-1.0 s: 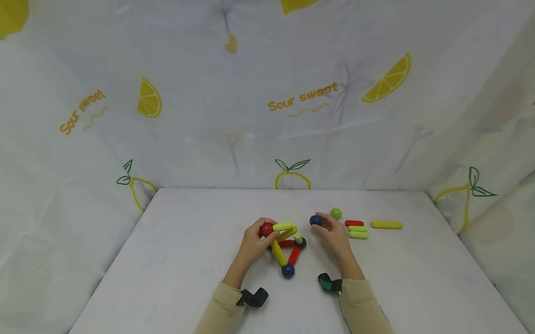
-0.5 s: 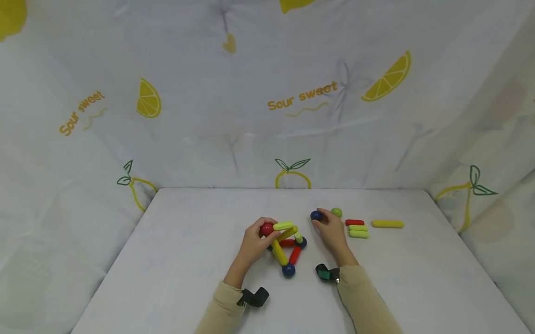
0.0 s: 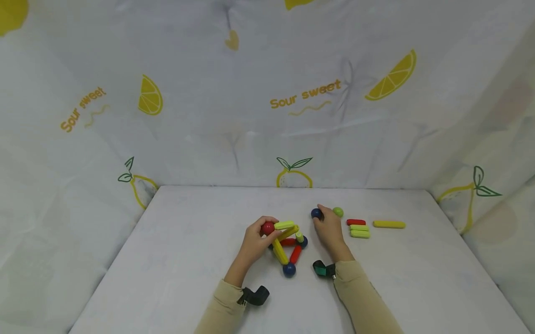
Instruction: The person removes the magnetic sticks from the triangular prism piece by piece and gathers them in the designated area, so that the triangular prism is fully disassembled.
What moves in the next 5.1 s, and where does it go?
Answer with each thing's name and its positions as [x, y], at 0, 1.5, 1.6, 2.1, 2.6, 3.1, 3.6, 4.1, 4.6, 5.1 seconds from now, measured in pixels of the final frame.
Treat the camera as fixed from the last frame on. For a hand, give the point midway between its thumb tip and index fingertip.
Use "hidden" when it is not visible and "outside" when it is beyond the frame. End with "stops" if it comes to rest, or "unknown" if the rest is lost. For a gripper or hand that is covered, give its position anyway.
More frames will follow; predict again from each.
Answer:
short lime green stick: [299, 238] hidden hidden [299, 234] [306, 233] [316, 226] [349, 232] [361, 238] stops
right hand: [323, 212] [292, 226] [293, 226] [300, 233] [311, 232] [328, 225] [361, 230] [374, 236] [375, 239] [378, 233]

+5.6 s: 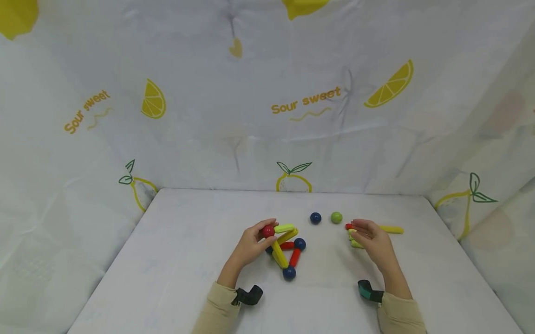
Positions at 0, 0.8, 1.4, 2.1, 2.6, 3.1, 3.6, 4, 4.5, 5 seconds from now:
short lime green stick: [284, 228] [284, 228] [284, 229] [291, 223] [334, 229] [362, 243] [362, 250] stops
right hand: [359, 228] [299, 229] [292, 227] [300, 221] [344, 229] [373, 241] [371, 249] [373, 251] [375, 249] [367, 240]

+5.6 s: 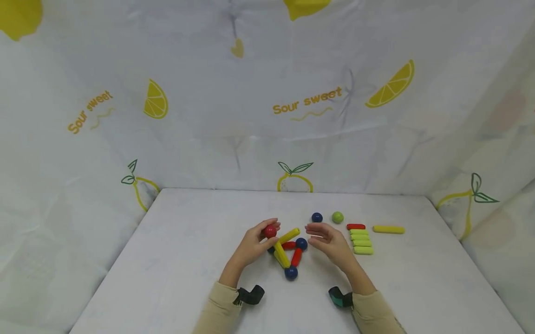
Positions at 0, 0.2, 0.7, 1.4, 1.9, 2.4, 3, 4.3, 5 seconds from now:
long yellow stick: [288, 236] [289, 236] [288, 236] [317, 221] [361, 219] [390, 229] [389, 234] stops
right hand: [314, 234] [304, 232] [300, 234] [336, 219] [380, 218] [408, 227] [408, 231] [399, 223] [332, 227]

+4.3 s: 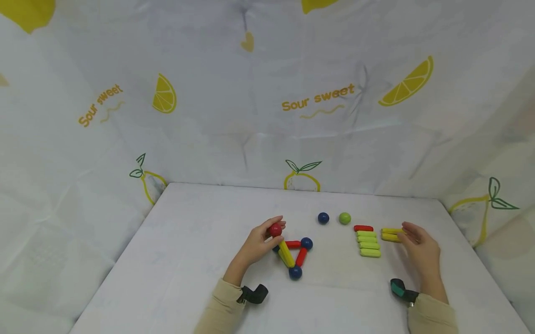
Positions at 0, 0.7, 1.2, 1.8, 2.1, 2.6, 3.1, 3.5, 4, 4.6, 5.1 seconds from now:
blue magnetic ball: [307, 243] [307, 243] [307, 243] [307, 243] [306, 243] [306, 242] [307, 243] [322, 232] [335, 226] stops
left hand: [290, 229] [288, 234] [290, 240] [296, 244] stops
right hand: [410, 227] [339, 228] [313, 242] [311, 244] [313, 244] [312, 244] [312, 244] [327, 232] [342, 225] stops

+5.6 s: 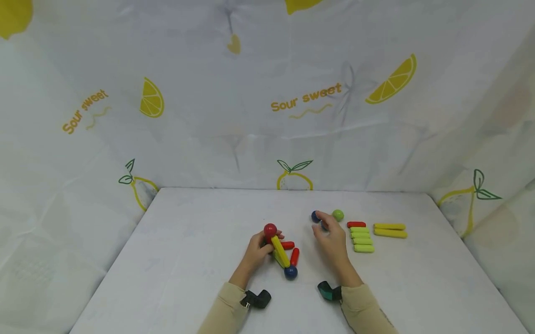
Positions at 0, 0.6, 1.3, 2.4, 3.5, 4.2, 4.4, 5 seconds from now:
red magnetic ball: [270, 230] [271, 231] [272, 230] [298, 221] stops
right hand: [321, 220] [282, 229] [277, 231] [305, 221] [304, 218] [279, 236] [278, 237] [284, 231]

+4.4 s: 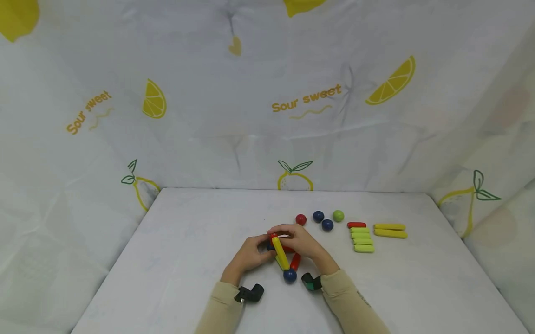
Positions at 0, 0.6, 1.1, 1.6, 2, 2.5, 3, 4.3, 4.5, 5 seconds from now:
short red stick: [272, 237] [278, 230] [308, 229] [360, 240] [367, 253] stops
right hand: [278, 237] [285, 231] [317, 226] [371, 238] [378, 251] [377, 256] [364, 243] [282, 238] [280, 240] [288, 239]

